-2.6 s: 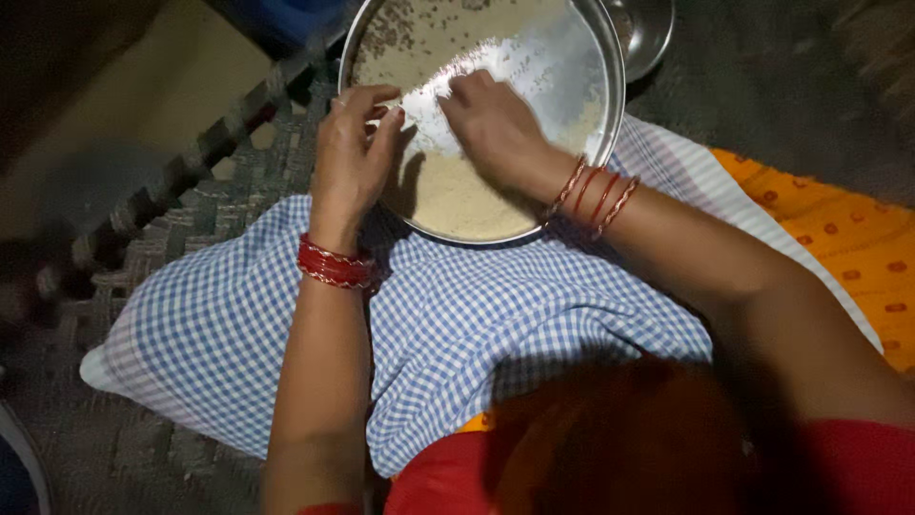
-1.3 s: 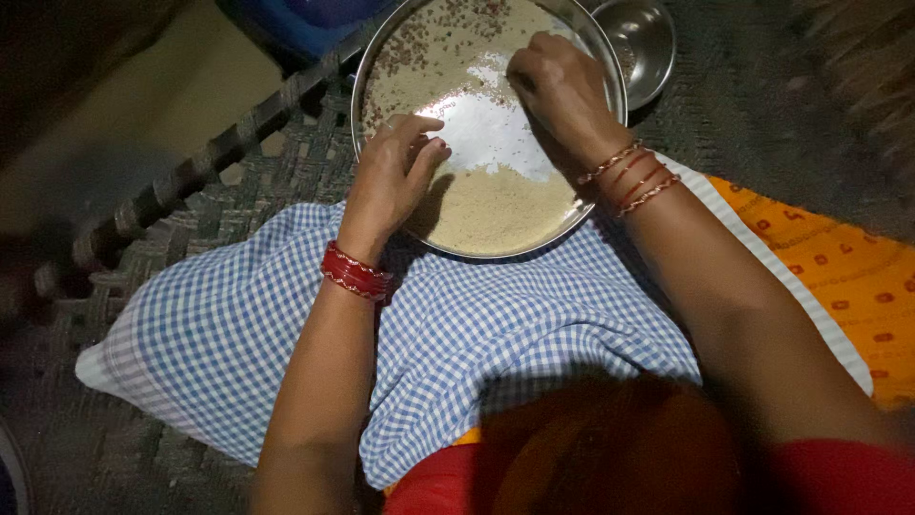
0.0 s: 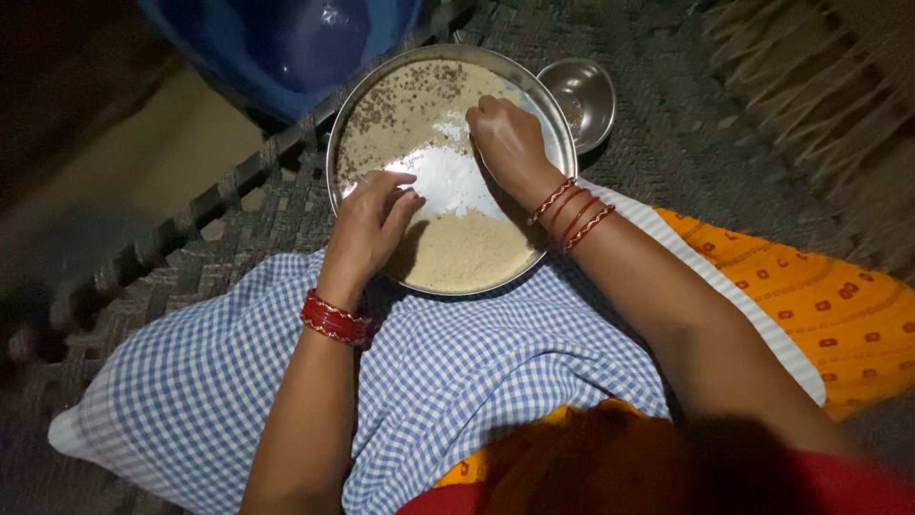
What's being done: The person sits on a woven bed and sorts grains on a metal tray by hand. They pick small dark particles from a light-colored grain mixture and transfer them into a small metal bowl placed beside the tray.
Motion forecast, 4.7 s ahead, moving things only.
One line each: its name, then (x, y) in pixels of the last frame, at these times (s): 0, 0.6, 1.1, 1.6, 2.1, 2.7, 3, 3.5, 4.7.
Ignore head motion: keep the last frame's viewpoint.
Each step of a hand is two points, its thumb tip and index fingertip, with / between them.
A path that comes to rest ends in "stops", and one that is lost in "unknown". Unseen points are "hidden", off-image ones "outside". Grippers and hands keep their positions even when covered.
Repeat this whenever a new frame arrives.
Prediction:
small steel bowl: (575, 106) (575, 106) (575, 106) (575, 106) (575, 106) (575, 106) (578, 108) (606, 60) (612, 66)
right hand: (477, 132)/(482, 131) (483, 133)/(487, 132) (489, 131)/(482, 127) (498, 111)/(501, 106) (486, 109)/(487, 115) (601, 60)/(605, 59) (609, 91)/(619, 89) (642, 67)/(661, 54) (502, 110)/(498, 118)

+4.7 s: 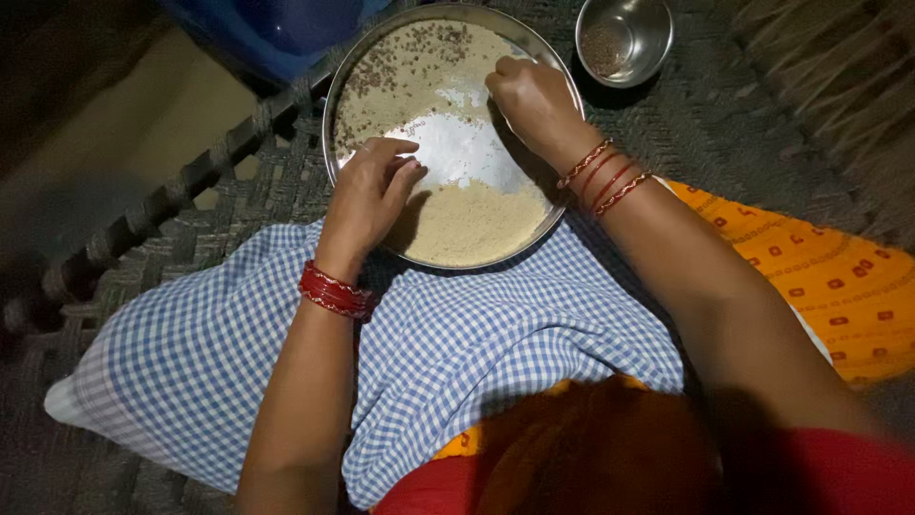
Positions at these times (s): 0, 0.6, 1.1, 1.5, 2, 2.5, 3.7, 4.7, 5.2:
right hand: (509, 84)/(505, 93) (502, 85)/(505, 87) (503, 83)/(504, 86) (513, 66)/(518, 61) (592, 5)/(590, 5) (480, 113)/(482, 109) (584, 16)/(588, 15) (468, 102)/(469, 104) (464, 102)/(463, 104)

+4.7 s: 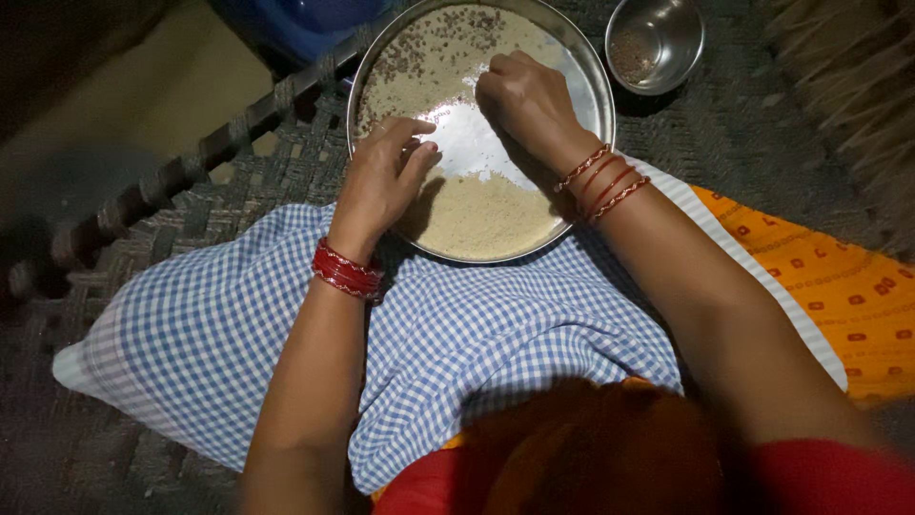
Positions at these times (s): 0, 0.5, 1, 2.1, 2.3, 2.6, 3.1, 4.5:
small steel bowl: (655, 44) (655, 44) (655, 44) (655, 44) (655, 44) (655, 44) (646, 67) outside
right hand: (489, 93)/(490, 95) (485, 93)/(483, 95) (493, 90)/(491, 81) (442, 115)/(438, 101) (467, 106)/(473, 114) (544, 73)/(529, 61) (682, 48)/(714, 15) outside/(627, 7)

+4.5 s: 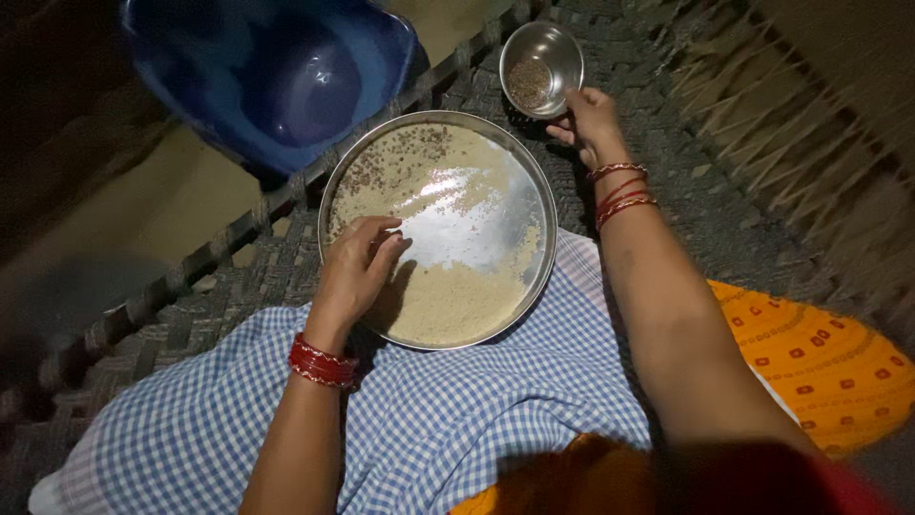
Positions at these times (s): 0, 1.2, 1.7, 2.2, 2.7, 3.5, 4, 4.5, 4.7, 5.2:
small steel bowl: (542, 70) (580, 124) stops
right hand: (569, 88)/(560, 95) (615, 112)/(618, 115) (528, 98)/(533, 95) (470, 202)/(473, 203) (473, 140)/(464, 131) (463, 170)/(466, 168) (472, 160)/(466, 161) (469, 161)/(473, 166) (510, 127)/(502, 125) (511, 134)/(509, 133)

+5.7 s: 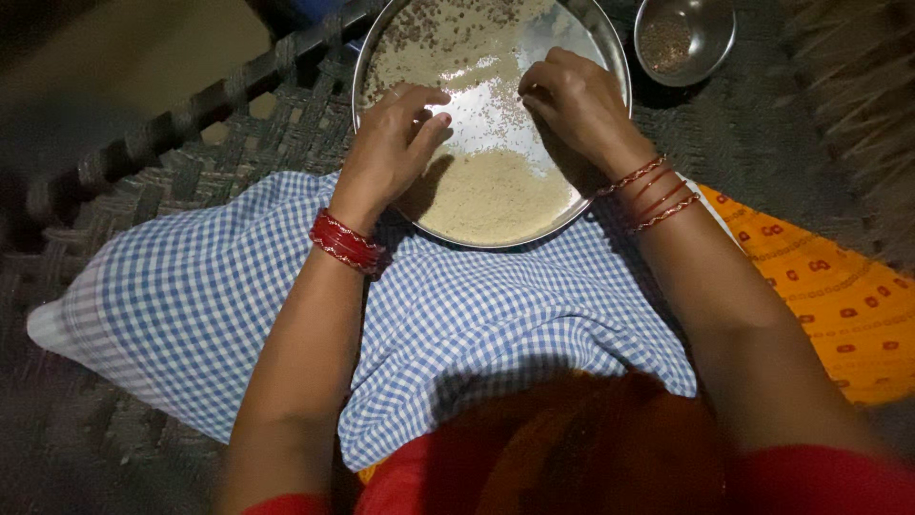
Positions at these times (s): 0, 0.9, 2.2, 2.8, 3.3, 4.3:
right hand: (527, 99)/(529, 89) (557, 59)/(565, 51) (481, 126)/(471, 122) (532, 78)/(530, 70) (504, 93)/(504, 94) (511, 90)/(507, 91)

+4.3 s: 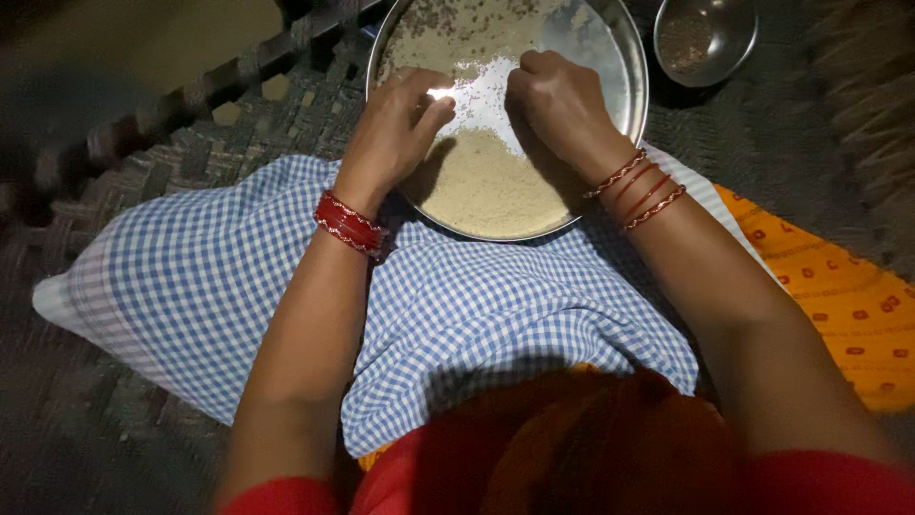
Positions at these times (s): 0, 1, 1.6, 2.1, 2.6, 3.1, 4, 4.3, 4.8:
right hand: (529, 83)/(525, 84) (640, 15)/(640, 3) (557, 81)/(555, 79) (503, 106)/(501, 99) (545, 69)/(544, 65) (553, 54)/(544, 63) (715, 26)/(719, 23) (610, 18)/(601, 13) (554, 55)/(545, 54)

